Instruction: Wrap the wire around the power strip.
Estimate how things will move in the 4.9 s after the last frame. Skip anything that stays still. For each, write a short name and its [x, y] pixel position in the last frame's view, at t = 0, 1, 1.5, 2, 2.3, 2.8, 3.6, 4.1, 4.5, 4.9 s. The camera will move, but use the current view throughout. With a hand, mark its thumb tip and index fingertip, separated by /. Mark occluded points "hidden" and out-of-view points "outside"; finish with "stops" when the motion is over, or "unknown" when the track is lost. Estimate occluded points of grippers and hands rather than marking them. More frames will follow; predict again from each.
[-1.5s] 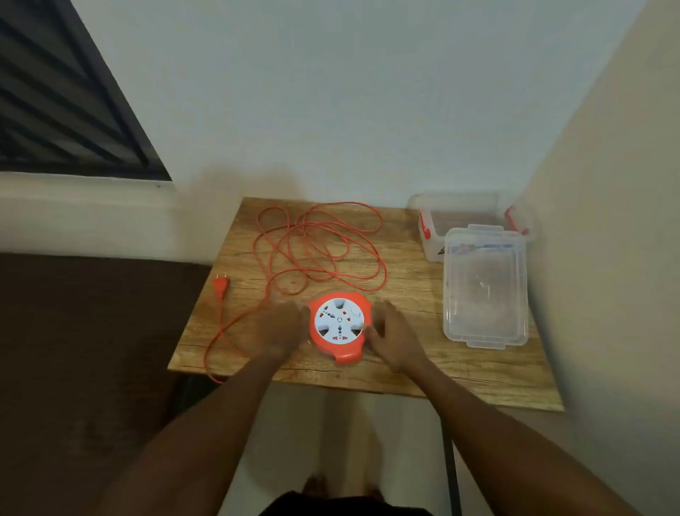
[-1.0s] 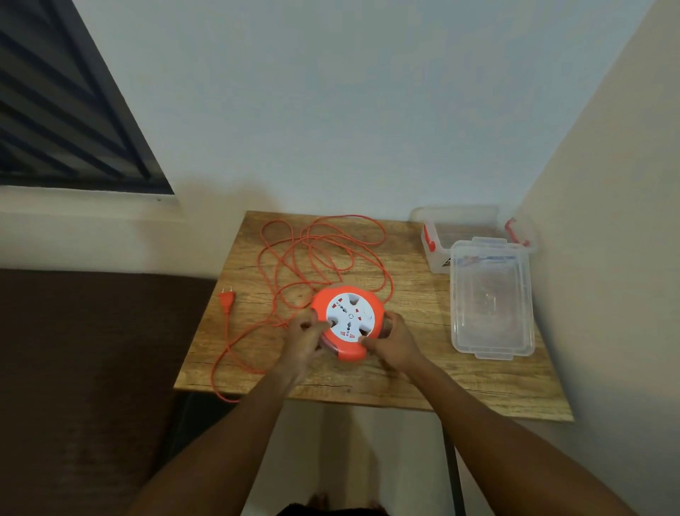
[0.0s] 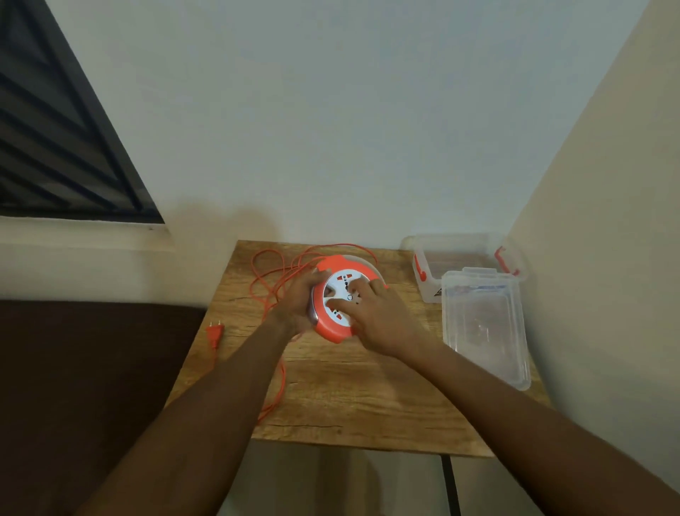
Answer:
orange and white extension reel with cord: [346, 297] [355, 293] [353, 283] [341, 277] [338, 276] [338, 274] [346, 253] [345, 254] [347, 258] [343, 259]
left hand: [333, 276]/[346, 281] [347, 268]/[352, 265] [340, 259]/[343, 262] [329, 250]/[338, 259] [326, 248]/[337, 258] [327, 247]/[337, 257] [333, 229]/[342, 230] [325, 229]/[337, 235] stops
right hand: [356, 326]/[333, 298] [351, 310]/[341, 274] [340, 274]/[364, 261] [359, 292]/[325, 284] [361, 284]/[326, 280] [353, 279]/[312, 267] [333, 252]/[346, 229] [362, 281]/[334, 251] [345, 271]/[330, 229] [332, 265]/[338, 232]

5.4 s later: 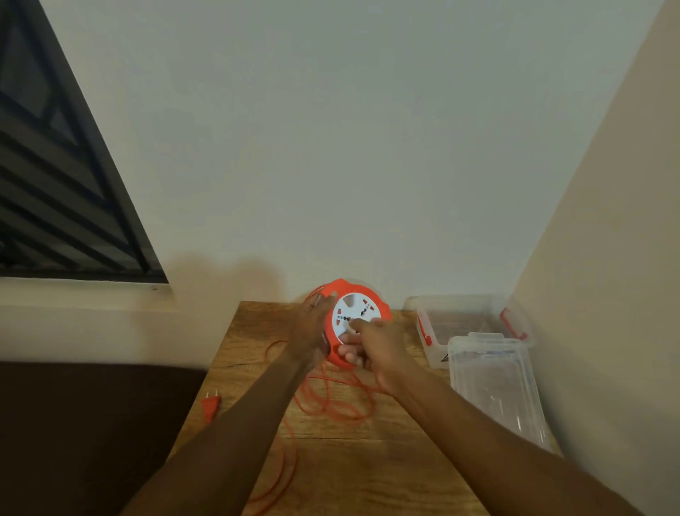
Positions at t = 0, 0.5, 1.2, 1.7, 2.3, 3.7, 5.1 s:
orange and white extension reel with cord: [354, 321] [354, 320] [354, 334] [351, 318] [348, 323] [345, 326] [351, 339]
left hand: [341, 297]/[345, 302] [333, 294]/[342, 295] [344, 305]/[355, 314] [336, 294]/[349, 295] [325, 299]/[336, 300] [328, 297]/[341, 302] [335, 305]/[346, 312]
right hand: [351, 324]/[357, 327] [361, 340]/[335, 309] [378, 348]/[334, 346] [349, 332]/[336, 294] [350, 352]/[334, 321] [373, 336]/[343, 345] [379, 340]/[337, 357]

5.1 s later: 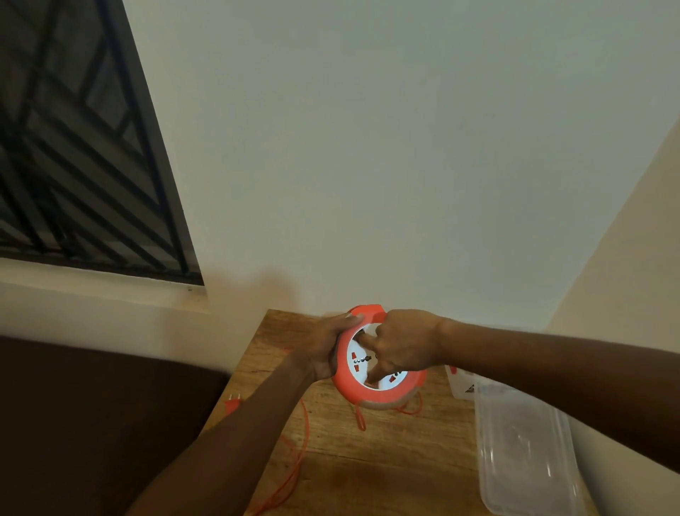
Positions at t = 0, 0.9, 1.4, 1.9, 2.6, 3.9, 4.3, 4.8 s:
orange and white extension reel with cord: [377, 356] [369, 343] [370, 351] [361, 340] [373, 338] [368, 332] [363, 325] [369, 324]
left hand: [364, 321]/[373, 329] [349, 316]/[360, 320] [353, 319]/[364, 325] [343, 312]/[353, 319] [353, 308]/[366, 313] [347, 305]/[359, 307] [337, 299]/[350, 301] [350, 301]/[359, 300]
right hand: [405, 360]/[362, 373] [380, 374]/[362, 348] [406, 354]/[379, 368] [389, 349]/[369, 355] [379, 342]/[350, 332] [371, 339]/[342, 308] [361, 341]/[347, 298] [355, 310]/[377, 305]

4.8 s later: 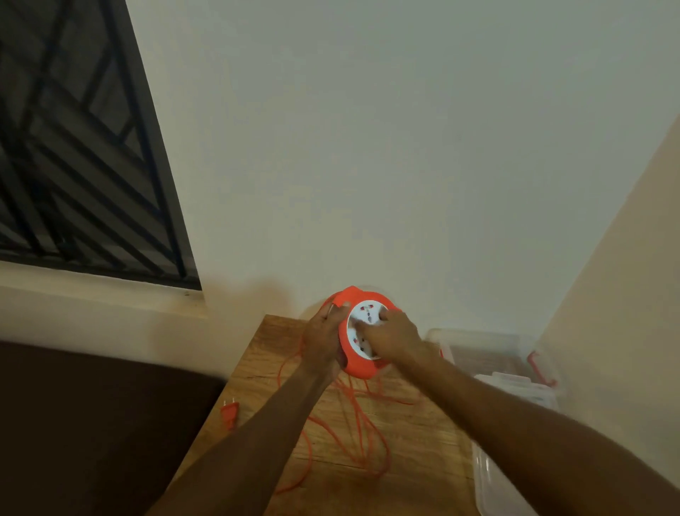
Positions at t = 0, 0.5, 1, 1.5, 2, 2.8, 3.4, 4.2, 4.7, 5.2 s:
orange and white extension reel with cord: [367, 331] [364, 333] [372, 337] [372, 328] [372, 322] [378, 334] [373, 329] [369, 333] [379, 340] [375, 319]
left hand: [348, 308]/[356, 306] [341, 306]/[352, 310] [352, 307]/[362, 309] [349, 301]/[359, 302] [349, 296]/[356, 298] [359, 304]/[369, 310] [355, 302]/[368, 305] [350, 305]/[359, 309] [362, 307]/[372, 314] [353, 303]/[355, 295]
right hand: [352, 317]/[375, 311] [385, 352]/[351, 323] [369, 347]/[361, 311] [360, 340]/[363, 302] [355, 349]/[357, 319] [406, 356]/[359, 345] [378, 344]/[352, 313] [392, 355]/[365, 346] [402, 352]/[366, 356] [368, 318]/[385, 299]

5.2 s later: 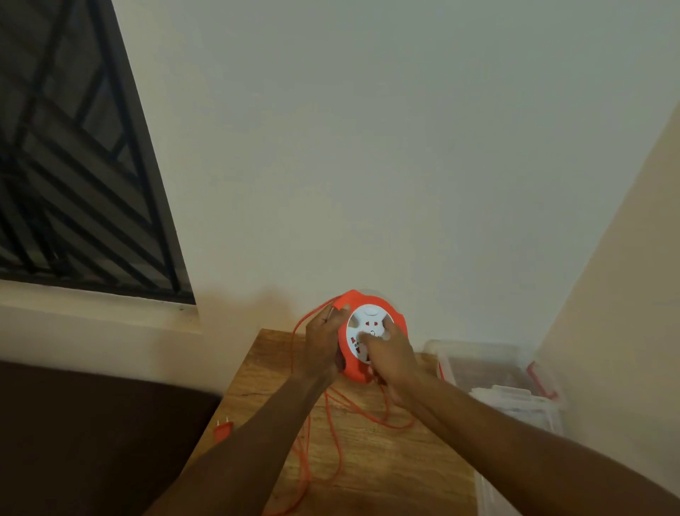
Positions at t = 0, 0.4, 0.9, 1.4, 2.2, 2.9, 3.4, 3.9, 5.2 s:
orange and white extension reel with cord: [370, 334] [369, 335] [368, 336] [372, 343] [368, 334] [366, 339] [371, 348] [375, 351] [372, 334]
left hand: [346, 317]/[348, 309] [340, 307]/[349, 311] [340, 310]/[352, 313] [347, 313]/[360, 318] [345, 305]/[353, 305] [340, 310]/[350, 312] [350, 315]/[360, 321] [355, 318]/[364, 325] [347, 309]/[355, 310]
right hand: [362, 333]/[380, 313] [383, 373]/[362, 361] [400, 349]/[348, 333] [397, 359]/[364, 360] [368, 352]/[345, 315] [374, 359]/[351, 334] [403, 361]/[362, 360] [392, 367]/[366, 350] [370, 348]/[358, 314]

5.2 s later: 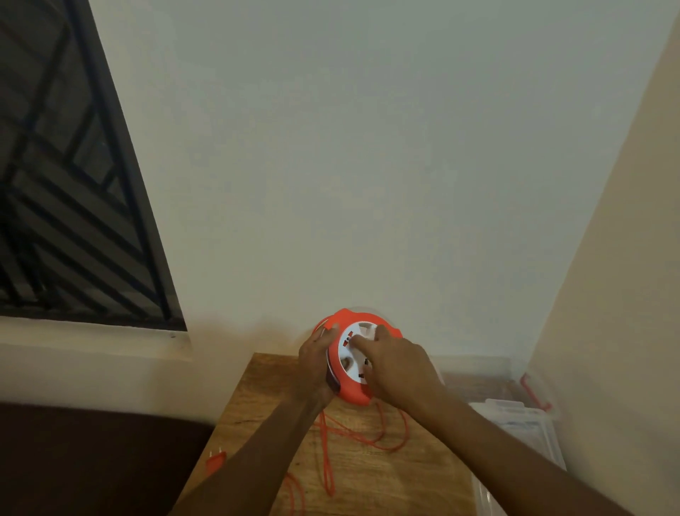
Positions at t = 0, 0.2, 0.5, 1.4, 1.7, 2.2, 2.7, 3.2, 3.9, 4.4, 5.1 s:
orange and white extension reel with cord: [362, 354] [361, 359] [361, 362] [359, 365] [359, 379] [367, 393] [360, 376] [357, 384] [365, 383] [362, 372] [357, 366]
left hand: [337, 329]/[345, 330] [333, 332]/[346, 332] [335, 334]/[349, 338] [330, 342]/[341, 338] [331, 349]/[344, 352] [347, 357]/[357, 364] [336, 350]/[349, 348] [333, 356]/[346, 359] [343, 350]/[357, 355] [336, 341]/[349, 344] [331, 338]/[342, 339]
right hand: [361, 369]/[348, 334] [380, 381]/[347, 374] [380, 379]/[337, 360] [342, 362]/[364, 347] [372, 407]/[349, 391] [388, 413]/[352, 411] [341, 388]/[351, 342] [400, 412]/[380, 393] [399, 380]/[341, 388] [379, 380]/[344, 372] [372, 399]/[347, 372]

